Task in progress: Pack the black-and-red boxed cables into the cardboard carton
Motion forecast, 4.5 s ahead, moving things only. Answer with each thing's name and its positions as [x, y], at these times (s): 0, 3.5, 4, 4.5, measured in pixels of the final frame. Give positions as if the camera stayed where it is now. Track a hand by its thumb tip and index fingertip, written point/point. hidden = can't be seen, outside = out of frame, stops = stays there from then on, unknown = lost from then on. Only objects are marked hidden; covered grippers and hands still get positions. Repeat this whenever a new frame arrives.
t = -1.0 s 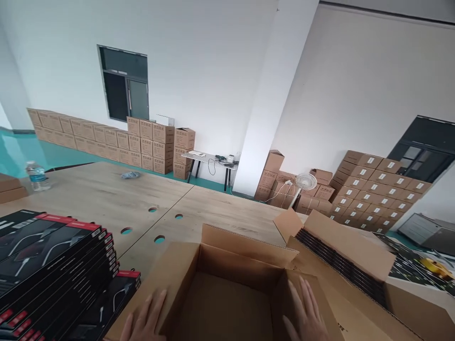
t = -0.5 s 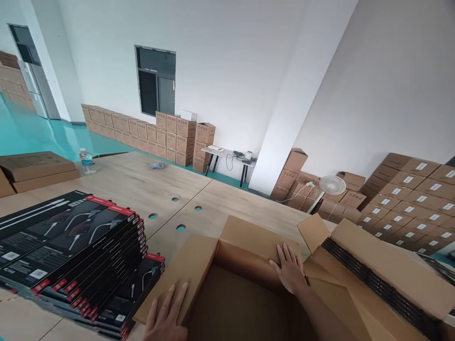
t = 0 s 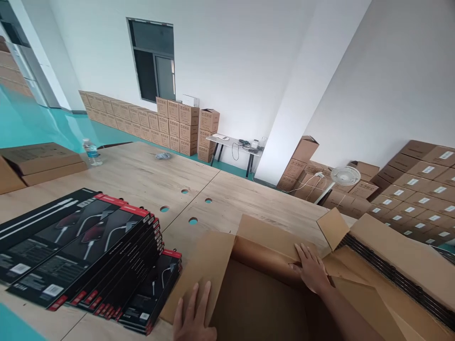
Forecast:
open brown cardboard carton: [267, 298] [274, 292] [274, 292] [264, 288]
bunch of black-and-red cable boxes: [153, 291] [246, 280] [235, 268] [226, 259]
left hand: outside [226, 284]/[237, 265] unknown

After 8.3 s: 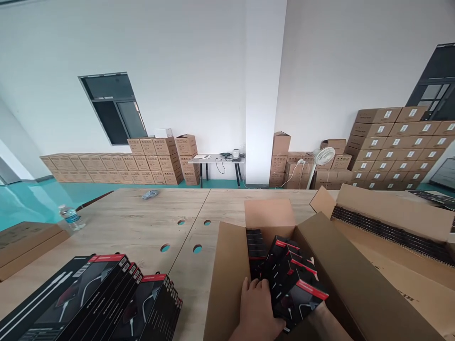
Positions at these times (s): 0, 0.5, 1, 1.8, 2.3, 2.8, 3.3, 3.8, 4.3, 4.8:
bunch of black-and-red cable boxes: [256, 246] [256, 246] [256, 246] [256, 246] [256, 246] [254, 252] [256, 258] [284, 273] [325, 335] outside
bunch of black-and-red cable boxes: [293, 282] [279, 308] [277, 314] [287, 340] outside [296, 328] [300, 330] [301, 339] outside outside
left hand: [283, 326]/[270, 288] [276, 332]/[267, 273] outside/[278, 292] outside/[277, 303] outside/[297, 329] outside/[294, 326] [296, 340]/[293, 327] outside/[293, 328] outside/[299, 308] [298, 320]/[295, 302]

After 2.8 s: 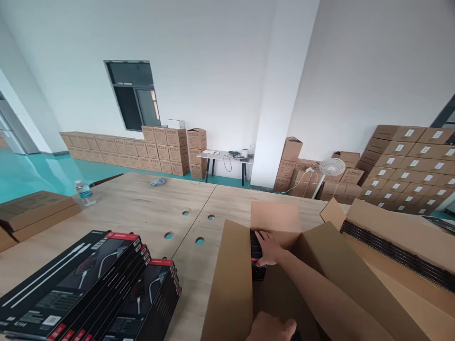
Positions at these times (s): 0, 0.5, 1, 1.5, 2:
bunch of black-and-red cable boxes: [257, 252] [258, 258] [286, 277] outside outside
bunch of black-and-red cable boxes: [291, 333] [295, 337] outside outside outside
left hand: outside/[290, 331] outside/[288, 332] outside/[290, 333] outside/[299, 315] [299, 326]/[295, 308]
right hand: [258, 269]/[255, 232] [262, 281]/[253, 239] [291, 283]/[291, 245] [313, 338]/[333, 311] [305, 310]/[323, 336]

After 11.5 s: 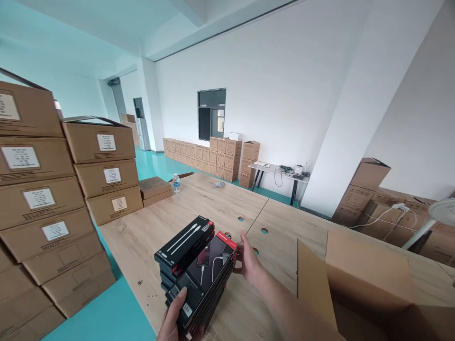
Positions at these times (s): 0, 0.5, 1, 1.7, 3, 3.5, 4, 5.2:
bunch of black-and-red cable boxes: [205, 282] [297, 256] [409, 320] [359, 321] hidden hidden hidden hidden
bunch of black-and-red cable boxes: [220, 286] [220, 286] [220, 286] [220, 286] hidden hidden [267, 253] [440, 333]
left hand: [186, 288]/[187, 291] [273, 254]/[271, 244] [364, 298]/[364, 275] [341, 298]/[350, 300] unknown
right hand: [242, 232]/[232, 250] [323, 240]/[308, 245] [437, 318]/[425, 332] [357, 291]/[356, 312] unknown

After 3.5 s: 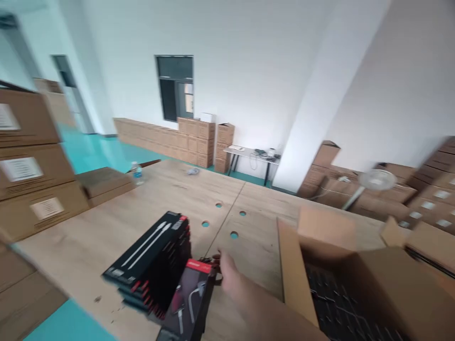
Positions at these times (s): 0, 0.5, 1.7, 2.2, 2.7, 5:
bunch of black-and-red cable boxes: hidden [234, 245] [355, 272] [350, 270] [343, 267] [313, 246]

